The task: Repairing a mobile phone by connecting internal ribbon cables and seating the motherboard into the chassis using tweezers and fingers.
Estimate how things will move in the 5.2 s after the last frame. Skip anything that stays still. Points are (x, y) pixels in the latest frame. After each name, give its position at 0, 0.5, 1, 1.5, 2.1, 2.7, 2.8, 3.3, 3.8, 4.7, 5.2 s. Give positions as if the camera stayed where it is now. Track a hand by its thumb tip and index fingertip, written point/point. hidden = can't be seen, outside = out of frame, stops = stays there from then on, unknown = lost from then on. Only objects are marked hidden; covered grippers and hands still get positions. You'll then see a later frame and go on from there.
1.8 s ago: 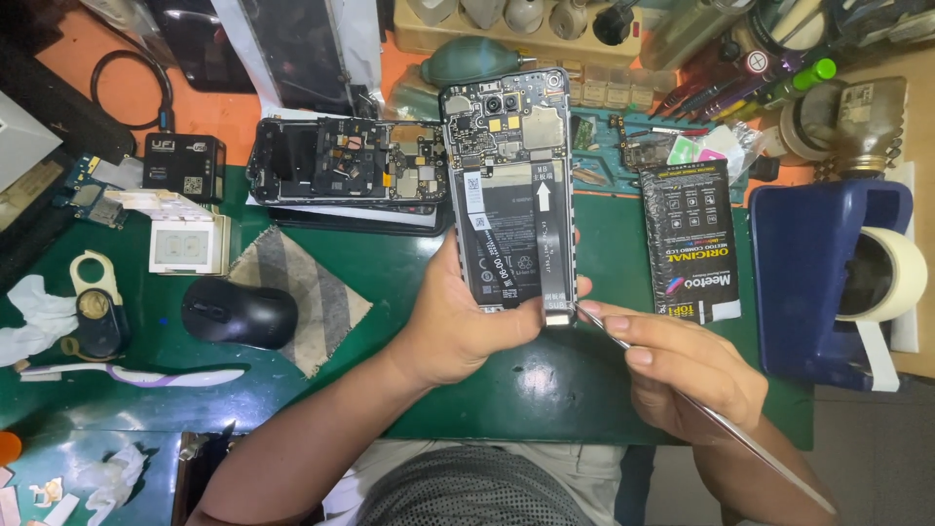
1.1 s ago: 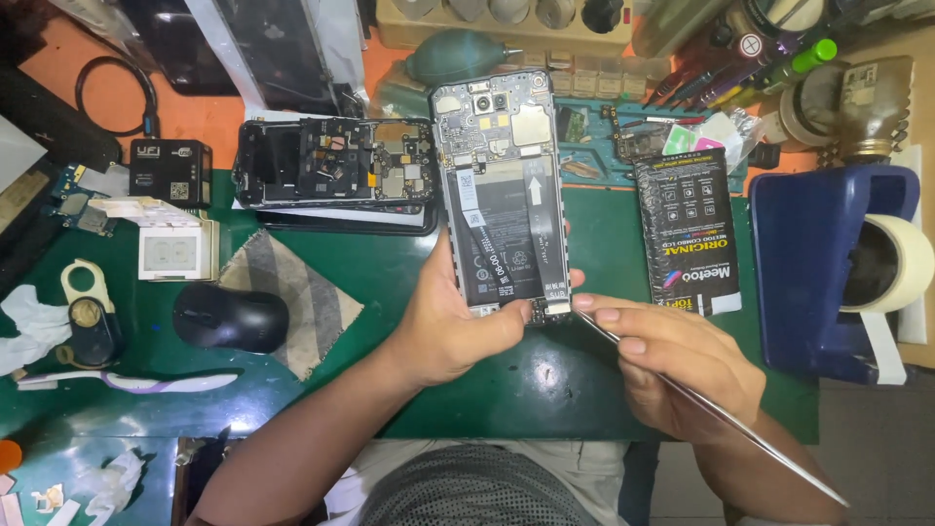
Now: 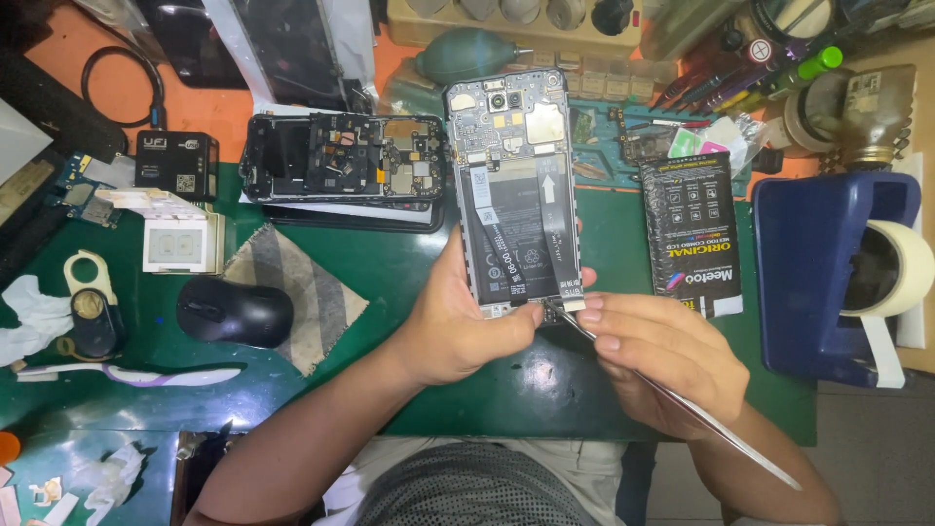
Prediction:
opened smartphone with battery and ribbon cables: (514, 193) (510, 191) (508, 190) (507, 190) (504, 192) (505, 191) (504, 192) (521, 199) (539, 210) (546, 223) (535, 212)
long metal tweezers: (679, 400) (720, 400) (718, 396) (719, 390) (724, 389) (721, 395) (721, 395) (697, 283) (648, 298) (646, 298) (686, 217)
left hand: (549, 312)/(546, 218) (546, 313)/(542, 215) (543, 310)/(545, 216) (543, 312)/(544, 222) (551, 312)/(552, 224) (556, 311)/(557, 245) (554, 309)/(561, 237) (559, 313)/(551, 248) (560, 321)/(556, 254) (561, 325)/(551, 261) (521, 296)/(539, 230)
right hand: (604, 355)/(604, 344) (649, 357)/(642, 339) (646, 356)/(639, 339) (647, 352)/(637, 338) (652, 354)/(643, 341) (651, 358)/(644, 341) (651, 356)/(643, 339) (640, 294)/(622, 288) (582, 313)/(579, 315) (583, 330)/(586, 325) (702, 229)/(719, 231)

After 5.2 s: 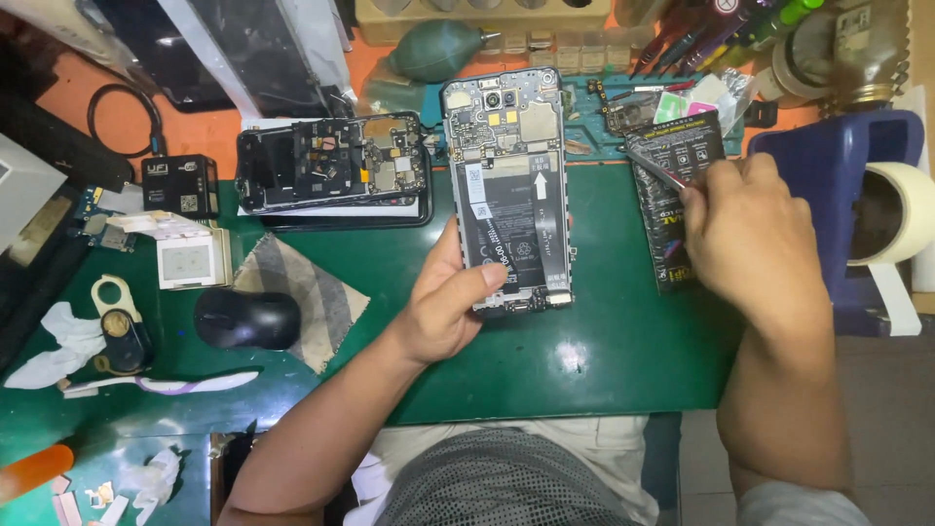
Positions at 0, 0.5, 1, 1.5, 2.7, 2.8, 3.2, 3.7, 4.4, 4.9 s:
opened smartphone with battery and ribbon cables: (508, 191) (512, 190) (520, 191) (528, 193) (522, 223) (538, 239) (569, 267) (434, 198) (508, 240) (531, 264)
tiny black phone component: hidden hidden hidden hidden hidden hidden hidden hidden (594, 249) (614, 207)
left hand: (502, 274)/(517, 208) (493, 245)/(508, 219) (497, 248)/(508, 229) (501, 247)/(512, 235) (501, 229)/(517, 239) (518, 240)/(533, 254) (564, 275)/(560, 285) (415, 200)/(428, 163) (489, 245)/(530, 216) (525, 273)/(545, 236)
right hand: (692, 191)/(711, 192) (555, 304)/(545, 294) (578, 307)/(542, 287) (551, 301)/(534, 290) (576, 302)/(567, 287) (609, 264)/(595, 220) (595, 260)/(598, 246) (597, 263)/(602, 261) (600, 259)/(607, 244) (625, 214)/(663, 199)

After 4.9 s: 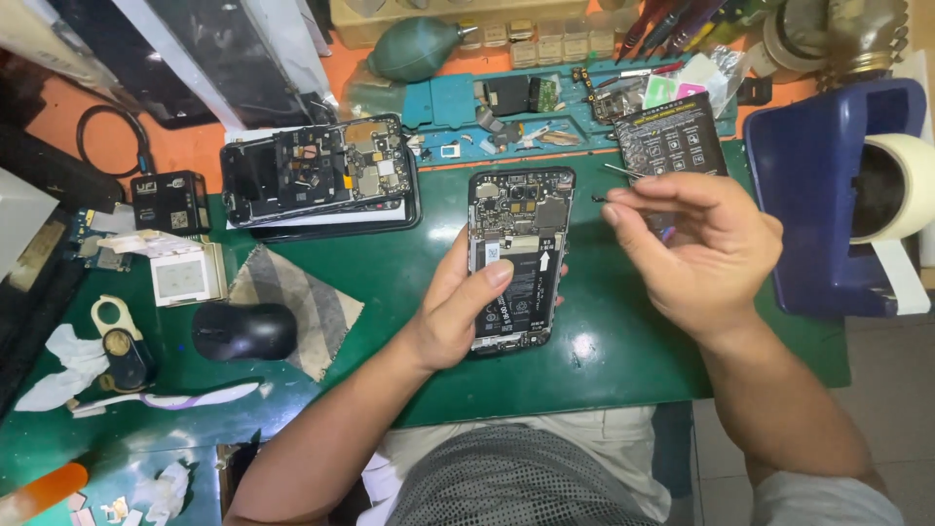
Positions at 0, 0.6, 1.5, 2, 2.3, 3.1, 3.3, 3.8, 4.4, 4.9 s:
opened smartphone with battery and ribbon cables: (517, 262) (535, 273) (537, 286) (536, 285) (539, 287) (533, 290) (529, 291) (467, 237) (513, 271) (524, 284)
small dark camera module: hidden hidden hidden hidden hidden hidden hidden hidden (593, 213) (572, 234)
left hand: (510, 272)/(531, 232) (542, 300)/(555, 246) (538, 311)/(557, 246) (536, 303)/(562, 258) (545, 310)/(567, 262) (549, 275)/(564, 275) (540, 273)/(556, 277) (441, 211)/(500, 224) (513, 263)/(529, 230) (529, 259)/(535, 232)
right hand: (611, 206)/(648, 188) (597, 213)/(612, 224) (593, 231)/(598, 198) (594, 225)/(589, 198) (603, 219)/(596, 204) (601, 227)/(599, 214) (599, 229)/(596, 216) (590, 243)/(588, 228) (600, 219)/(605, 203) (575, 244)/(583, 228)

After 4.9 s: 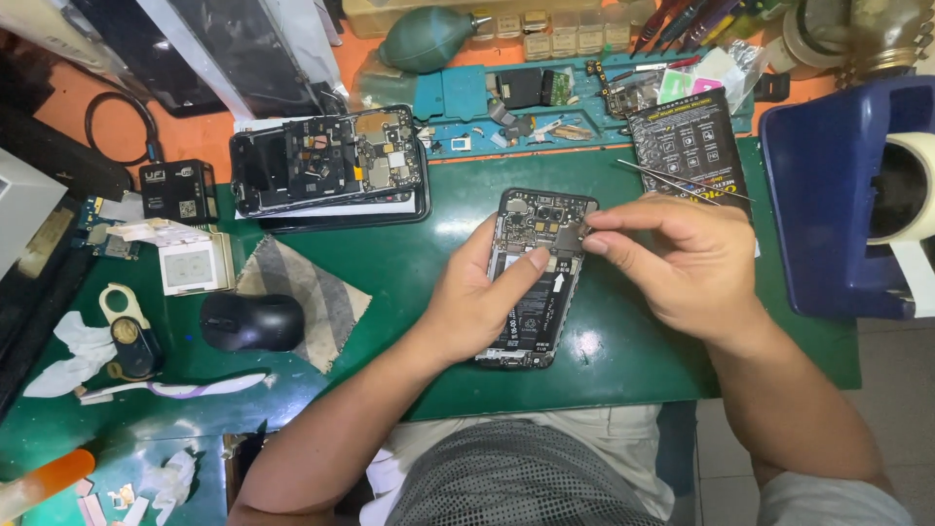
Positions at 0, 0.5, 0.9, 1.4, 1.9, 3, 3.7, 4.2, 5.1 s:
opened smartphone with battery and ribbon cables: (535, 279) (538, 293) (533, 293) (525, 283) (521, 279) (507, 263) (501, 260) (525, 292) (521, 289)
small dark camera module: (586, 229) (565, 251) hidden hidden hidden hidden hidden hidden hidden
left hand: (541, 254)/(547, 227) (549, 267)/(553, 259) (550, 268)/(559, 256) (537, 251)/(542, 247) (528, 267)/(537, 243) (507, 242)/(509, 221) (493, 229)/(496, 218) (540, 269)/(542, 254) (534, 270)/(536, 257)
right hand: (588, 240)/(597, 224) (570, 256)/(566, 245) (566, 263)/(560, 253) (553, 280)/(547, 262) (551, 267)/(544, 246) (553, 258)/(527, 225) (578, 268)/(583, 260) (543, 256)/(545, 246) (539, 247)/(539, 234)

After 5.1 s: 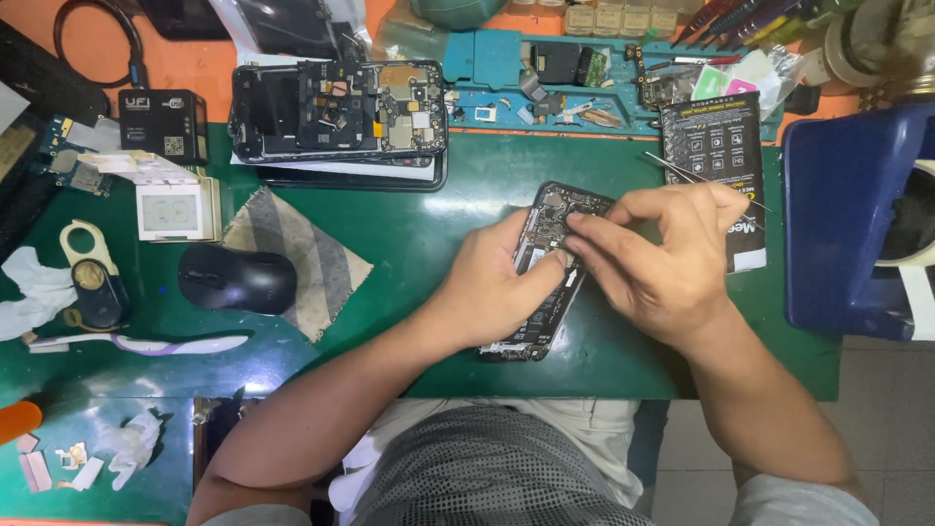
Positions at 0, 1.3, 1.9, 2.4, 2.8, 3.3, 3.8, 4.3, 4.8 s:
left hand: (559, 255)/(560, 242) (559, 247)/(563, 243) (561, 248)/(555, 268) (559, 252)/(566, 248) (559, 247)/(565, 247) (552, 226)/(548, 253) (549, 222)/(526, 257) (551, 221)/(526, 259) (552, 231)/(527, 269)
right hand: (572, 230)/(575, 216) (575, 229)/(579, 220) (626, 237)/(631, 230) (576, 236)/(580, 234) (588, 242)/(579, 225) (578, 247)/(573, 235) (589, 250)/(584, 238) (579, 245)/(577, 230) (574, 232)/(580, 233)

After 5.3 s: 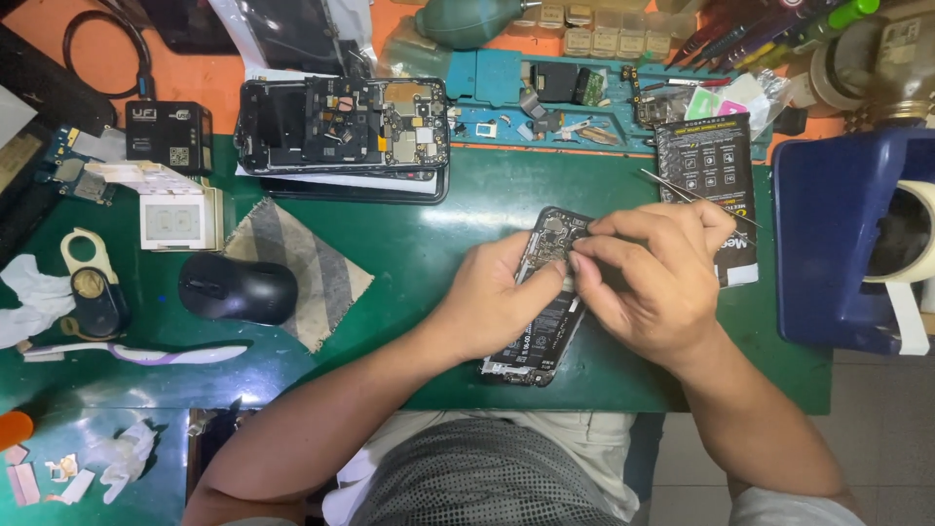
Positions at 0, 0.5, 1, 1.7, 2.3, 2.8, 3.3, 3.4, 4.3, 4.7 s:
opened smartphone with battery and ribbon cables: (539, 297) (541, 298) (543, 290) (544, 289) (537, 290) (533, 287) (528, 287) (525, 287) (576, 257) (577, 257)
left hand: (558, 263)/(564, 263) (563, 267)/(557, 278) (557, 255)/(565, 250) (545, 252)/(552, 257) (536, 255)/(553, 252) (530, 253)/(544, 259) (533, 259)/(540, 261) (531, 268)/(528, 271) (552, 240)/(568, 253) (558, 243)/(568, 262)
right hand: (576, 247)/(583, 248) (578, 252)/(584, 250) (586, 276)/(571, 250) (577, 279)/(568, 250) (585, 302)/(562, 252) (572, 299)/(555, 245) (565, 287)/(553, 248) (563, 292)/(553, 247) (667, 344)/(633, 345) (678, 357)/(646, 352)

